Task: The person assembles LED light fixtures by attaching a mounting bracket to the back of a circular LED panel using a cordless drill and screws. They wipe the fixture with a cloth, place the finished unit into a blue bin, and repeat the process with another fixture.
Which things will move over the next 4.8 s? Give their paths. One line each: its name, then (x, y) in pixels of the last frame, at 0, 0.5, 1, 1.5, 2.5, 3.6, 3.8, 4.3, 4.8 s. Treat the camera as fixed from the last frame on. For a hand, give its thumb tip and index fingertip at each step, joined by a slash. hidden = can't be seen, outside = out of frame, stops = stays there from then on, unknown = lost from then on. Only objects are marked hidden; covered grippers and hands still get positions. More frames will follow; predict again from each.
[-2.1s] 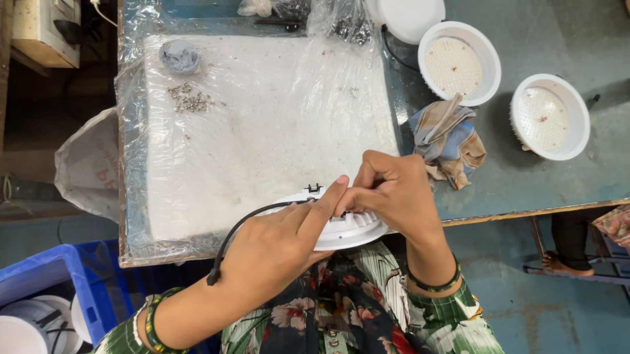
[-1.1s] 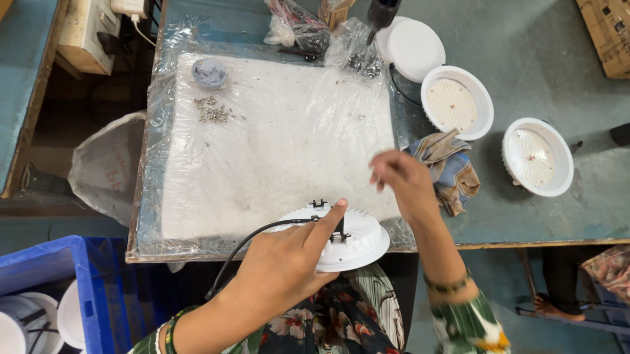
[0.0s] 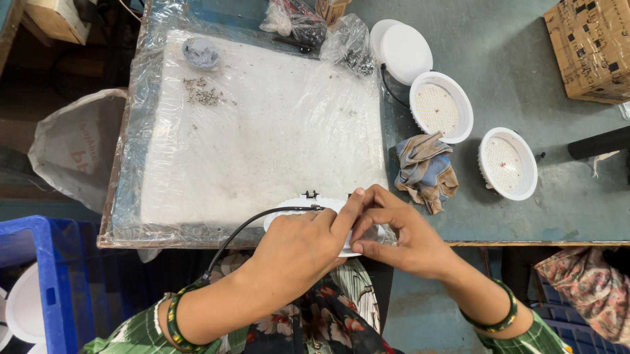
round white LED fixture with diffuser: (315, 224) (329, 224) (335, 220) (326, 210) (365, 191) (354, 193) stops
green electric screwdriver: outside outside outside outside (583, 124) (562, 132) (559, 133) (559, 136) (569, 132)
left hand: (347, 253)/(355, 189) (347, 249)/(359, 187) (351, 247)/(352, 175) (315, 239)/(328, 151) (369, 224)/(375, 148) (362, 224)/(367, 149) stops
right hand: (358, 252)/(358, 245) (358, 248)/(357, 235) (356, 238)/(361, 219) outside (574, 143)/(547, 109) (546, 161)/(518, 125) (544, 163)/(517, 127) stops

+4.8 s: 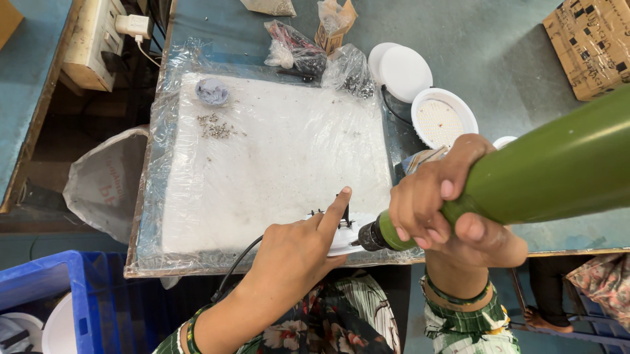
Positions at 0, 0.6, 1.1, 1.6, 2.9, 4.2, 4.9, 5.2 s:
round white LED fixture with diffuser: (333, 234) (340, 234) (348, 224) (346, 205) (285, 197) outside outside hidden
green electric screwdriver: (512, 181) (504, 225) (530, 216) (590, 150) outside stops
left hand: (344, 262)/(341, 190) (347, 256)/(350, 188) (363, 244)/(361, 177) (359, 227)/(361, 158) (243, 190)/(253, 186) outside outside (110, 296)/(100, 287)
right hand: (475, 228)/(453, 190) (462, 251)/(455, 213) (468, 243)/(466, 209) (466, 191)/(470, 168) (362, 231)/(314, 211) (284, 188)/(288, 181) (276, 212)/(278, 204) (256, 231)/(256, 222)

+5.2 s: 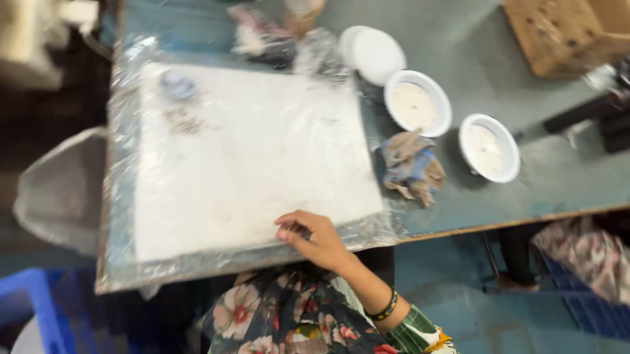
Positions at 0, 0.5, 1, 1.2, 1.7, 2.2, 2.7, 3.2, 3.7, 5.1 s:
round white LED housing with cable: (417, 103) (417, 103) (415, 100) (420, 86) (402, 119) (305, 191) (291, 192) stops
blue and tan checked cloth: (412, 167) (412, 167) (412, 167) (412, 167) (412, 167) (412, 167) (396, 150) (415, 205) (417, 217) (405, 188)
white diffuser disc: (379, 56) (379, 56) (379, 56) (379, 56) (379, 56) (379, 56) (379, 56) (379, 56) (379, 56) (390, 47)
left hand: (135, 312)/(123, 303) (302, 214)/(302, 203) (343, 211)/(343, 196) (343, 209)/(344, 196) (333, 193)/(327, 174) (265, 202)/(255, 181) (278, 170)/(315, 158) (436, 278)/(431, 214) (347, 187)/(370, 168) (427, 41)/outside
right hand: (283, 233)/(280, 224) (365, 201)/(357, 200) (433, 127)/(426, 113) (436, 102)/(440, 90) (422, 150)/(427, 140) (324, 244)/(319, 219) (402, 151)/(403, 145) (422, 223)/(408, 207) (446, 216)/(422, 187) (393, 176)/(401, 157)

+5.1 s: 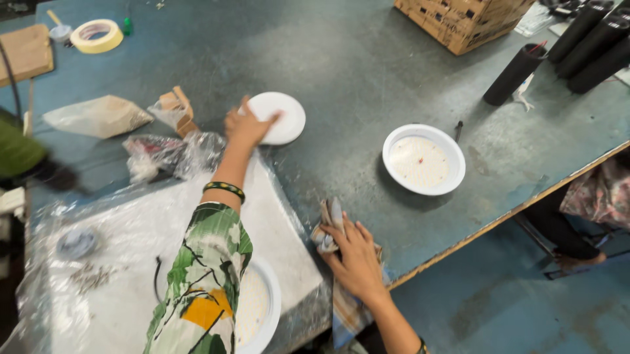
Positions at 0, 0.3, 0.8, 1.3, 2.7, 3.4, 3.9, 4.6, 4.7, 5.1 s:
blue and tan checked cloth: (340, 261) (328, 222) (335, 260) (341, 291) outside outside outside outside outside outside
white diffuser disc: (276, 118) (273, 114) (307, 178) (314, 199) outside outside outside outside outside outside
left hand: (295, 105)/(244, 80) (269, 92)/(249, 76) (308, 165)/(312, 141) (339, 210)/(319, 157) outside/(220, 304) outside/(239, 319) outside/(242, 325) outside/(215, 350) outside outside/(216, 330)
right hand: (322, 252)/(325, 226) (316, 244)/(320, 220) (323, 257)/(319, 232) (333, 262)/(328, 228) outside outside/(259, 327) outside outside outside outside/(388, 330)

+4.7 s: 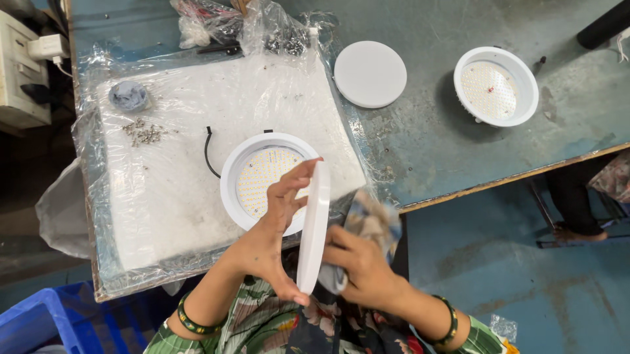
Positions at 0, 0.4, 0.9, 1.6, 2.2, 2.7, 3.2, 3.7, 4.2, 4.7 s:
blue and tan checked cloth: (364, 234) (414, 231) (400, 152) stops
white diffuser disc: (314, 226) (295, 218) (296, 217) (319, 184) (284, 171) (283, 172) (283, 176) (281, 179) (277, 180) (277, 182)
left hand: (302, 304)/(300, 181) (287, 282)/(289, 166) (290, 278)/(285, 166) (286, 225)/(271, 168) (242, 194)/(239, 158) (261, 206)/(243, 157) (272, 201)/(250, 163) (272, 202)/(250, 168) (270, 205)/(247, 171) (266, 207)/(245, 173)
right hand: (323, 275)/(313, 254) (459, 219)/(448, 190) (342, 228)/(370, 166) (385, 174)/(349, 138) (329, 192)/(324, 151) (319, 213)/(315, 160) (315, 219)/(310, 166) (310, 224)/(308, 170) (308, 224)/(304, 171) (308, 210)/(305, 173)

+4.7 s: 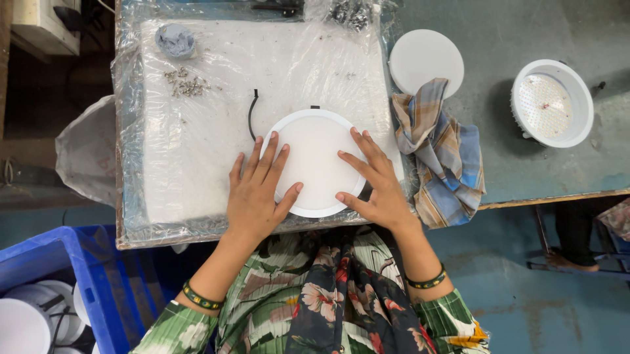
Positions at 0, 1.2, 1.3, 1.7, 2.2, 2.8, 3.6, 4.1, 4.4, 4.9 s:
round white LED housing with cable: (315, 163) (315, 163) (315, 163) (315, 163) (316, 185) (312, 164) (320, 180) (321, 203) stops
white diffuser disc: (315, 162) (315, 161) (315, 161) (314, 163) (316, 183) (314, 171) hidden hidden hidden hidden
left hand: (299, 185)/(284, 147) (302, 184)/(286, 142) (302, 185)/(285, 143) (287, 163)/(262, 138) (283, 182)/(269, 153) (283, 176)/(275, 141) (333, 200)/(338, 154) (328, 219)/(333, 164) (333, 223)/(336, 167) (329, 222)/(334, 172)
right hand: (340, 196)/(344, 158) (325, 191)/(333, 171) (326, 196)/(333, 176) (367, 250)/(346, 234) (347, 189)/(353, 166) (341, 174)/(348, 151) (350, 179)/(348, 156) (325, 236)/(337, 197) (336, 207)/(342, 191) (336, 199)/(341, 188)

